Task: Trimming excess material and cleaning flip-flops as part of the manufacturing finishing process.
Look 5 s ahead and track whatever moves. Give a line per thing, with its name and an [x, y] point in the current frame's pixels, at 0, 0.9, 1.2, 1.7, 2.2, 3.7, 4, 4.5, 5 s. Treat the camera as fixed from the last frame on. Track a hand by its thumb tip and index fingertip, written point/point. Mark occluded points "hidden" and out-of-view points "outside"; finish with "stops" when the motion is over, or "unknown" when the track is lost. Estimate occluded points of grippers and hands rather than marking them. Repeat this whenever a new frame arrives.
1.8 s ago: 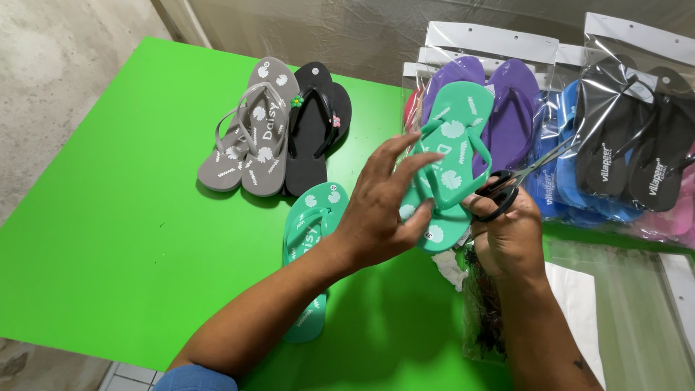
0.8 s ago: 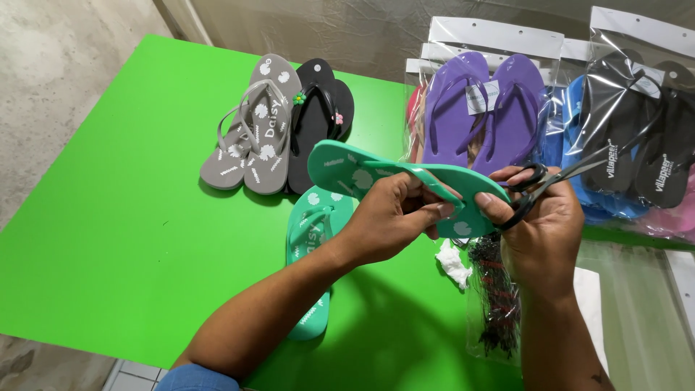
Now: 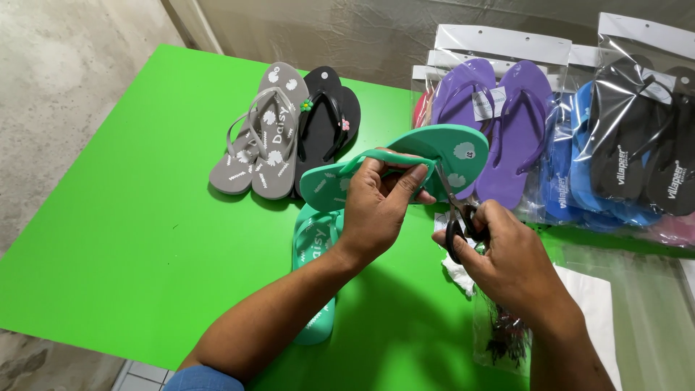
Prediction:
black-handled scissors: [456, 212] [464, 205] [442, 213] [425, 219] [424, 219] [429, 217] [431, 213] [433, 215] [434, 218]
left hand: [422, 170]/[419, 165] [421, 174]/[416, 170] [420, 172]/[411, 168] [413, 171]/[404, 169] [414, 171]/[405, 169] [415, 170]/[412, 165] stops
right hand: [439, 237]/[480, 241] [446, 233]/[482, 241] [427, 237]/[441, 241] [408, 238]/[425, 248] [411, 239]/[422, 248] [416, 238]/[433, 251] [424, 233]/[438, 245] [424, 236]/[439, 241] [414, 242]/[443, 242]

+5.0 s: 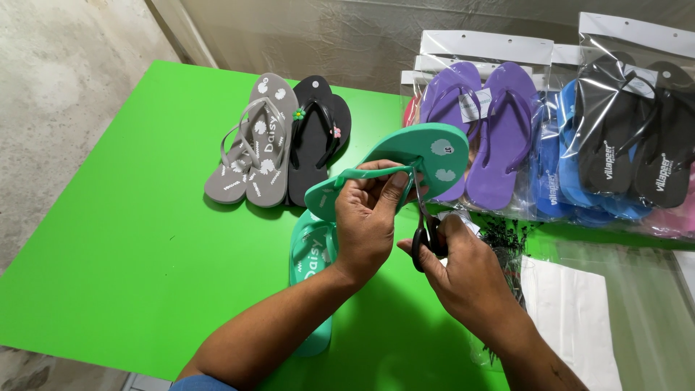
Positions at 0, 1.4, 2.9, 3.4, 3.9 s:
teal Daisy flip-flop: [391, 171] [385, 156] [369, 182] [423, 182] [425, 185]
black-handled scissors: [424, 219] [465, 206] [518, 180] [580, 179] [576, 177]
left hand: [401, 176]/[399, 169] [375, 164]/[371, 160] [284, 116]/[288, 145] [296, 101]/[345, 124] [340, 141]/[350, 125]
right hand: [404, 244]/[434, 244] [454, 228]/[474, 242] [477, 197]/[495, 189] [518, 194]/[547, 179] [521, 190]/[545, 177]

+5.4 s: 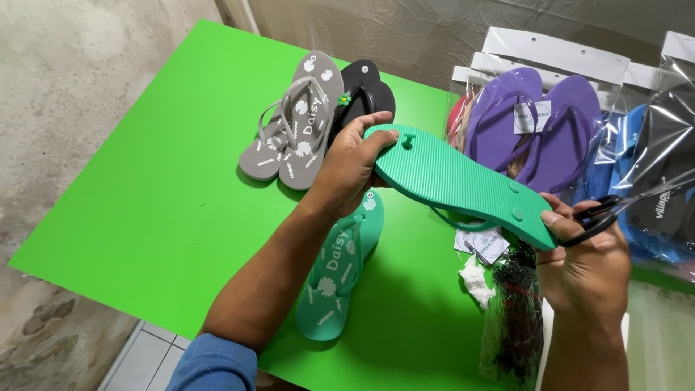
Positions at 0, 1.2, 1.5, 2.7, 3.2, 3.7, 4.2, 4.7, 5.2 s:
teal Daisy flip-flop: [458, 185] [467, 223] [473, 228] [464, 212] [463, 215] [469, 223] [472, 224] stops
black-handled scissors: [614, 210] [608, 233] [574, 231] [557, 240] [525, 246] [509, 240] stops
left hand: [394, 132]/[393, 116] [481, 233]/[490, 200] [486, 233]/[501, 206] [487, 221]/[490, 207] [477, 220]/[477, 207] [481, 228]/[486, 217] stops
right hand: [548, 214]/[578, 207] [524, 237]/[570, 217] [501, 242]/[542, 213] [486, 249]/[537, 223] [489, 258]/[528, 255] [498, 261]/[534, 251] [489, 266]/[530, 258] [482, 265]/[527, 251] [495, 259]/[536, 261]

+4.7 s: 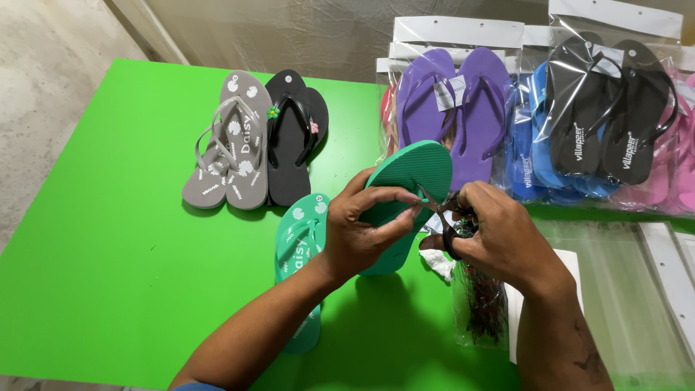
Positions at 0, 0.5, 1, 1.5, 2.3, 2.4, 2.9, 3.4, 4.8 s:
teal Daisy flip-flop: [402, 209] [406, 209] [406, 209] [407, 209] [407, 211] [406, 209] [406, 210] [405, 209] [400, 279]
black-handled scissors: [445, 215] [451, 215] [452, 218] [453, 218] [453, 217] [458, 209] [452, 218] [456, 208] [468, 259]
left hand: [415, 209]/[413, 199] [416, 211]/[413, 199] [416, 212]/[415, 200] [416, 211]/[415, 199] [415, 211]/[414, 199] [415, 208]/[413, 196] [415, 209]/[413, 197] [414, 206]/[412, 194] [367, 239]/[363, 207]
right hand: [426, 242]/[463, 220] [440, 233]/[476, 226] [433, 247]/[467, 219] [432, 247]/[469, 220] [443, 235]/[480, 229] [438, 235]/[475, 228] [437, 247]/[475, 226] [445, 231]/[484, 234] [446, 290]/[383, 289]

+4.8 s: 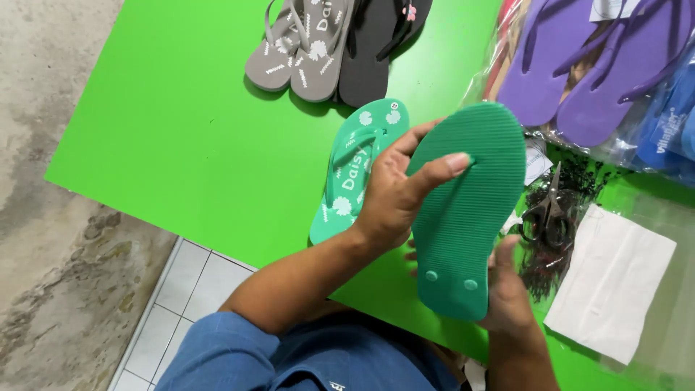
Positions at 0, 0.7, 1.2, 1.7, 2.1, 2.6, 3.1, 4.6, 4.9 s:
teal Daisy flip-flop: [464, 212] [423, 220] [378, 188] [430, 248] [431, 229] [434, 230] [435, 230] [442, 229] [438, 219]
crumpled white tissue: [510, 223] [510, 223] [510, 223] [510, 223] [510, 223] [500, 194] [479, 203] [489, 180] [466, 194]
left hand: [456, 160]/[455, 121] [392, 196]/[392, 176] [341, 151]/[362, 137] [429, 212]/[428, 191] [393, 198]/[381, 155] [361, 194]/[325, 154] [431, 231]/[413, 200] [461, 184]/[453, 168] [449, 173]/[438, 163]
right hand: [520, 239]/[441, 217] [415, 288]/[465, 240] [481, 258]/[483, 226] [458, 257]/[476, 232] [457, 238]/[476, 215] [506, 213]/[514, 193] [495, 218]/[497, 197] [485, 179]/[480, 189] [476, 183]/[466, 207]

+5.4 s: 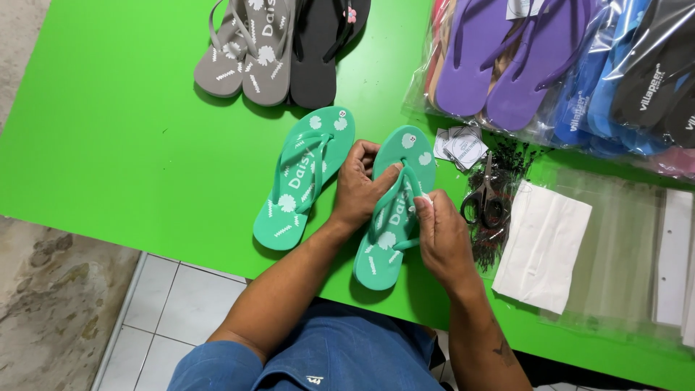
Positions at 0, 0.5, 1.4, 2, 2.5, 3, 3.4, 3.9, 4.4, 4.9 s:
teal Daisy flip-flop: [393, 207] [396, 208] [390, 202] [391, 195] [394, 198] [409, 183] [419, 181] [410, 171] [420, 184] [416, 183]
crumpled white tissue: [424, 201] [453, 195] [425, 219] [408, 219] [443, 172] [435, 198] [459, 182] [490, 162] [478, 171] [444, 201]
left hand: [399, 165]/[386, 154] [404, 169]/[391, 157] [389, 161]/[373, 152] [385, 156]/[370, 150] [394, 158]/[377, 150] [403, 136]/[394, 128] [421, 145]/[421, 152] [390, 101]/[425, 128] [427, 145]/[435, 113] [416, 150]/[413, 111]
right hand: [420, 199]/[421, 214] [462, 189]/[447, 201] [427, 213]/[424, 227] [408, 226]/[417, 222] [446, 166]/[445, 165] [427, 187]/[427, 204] [456, 183]/[438, 207] [484, 166]/[491, 149] [501, 161]/[495, 155] [457, 176]/[436, 171]

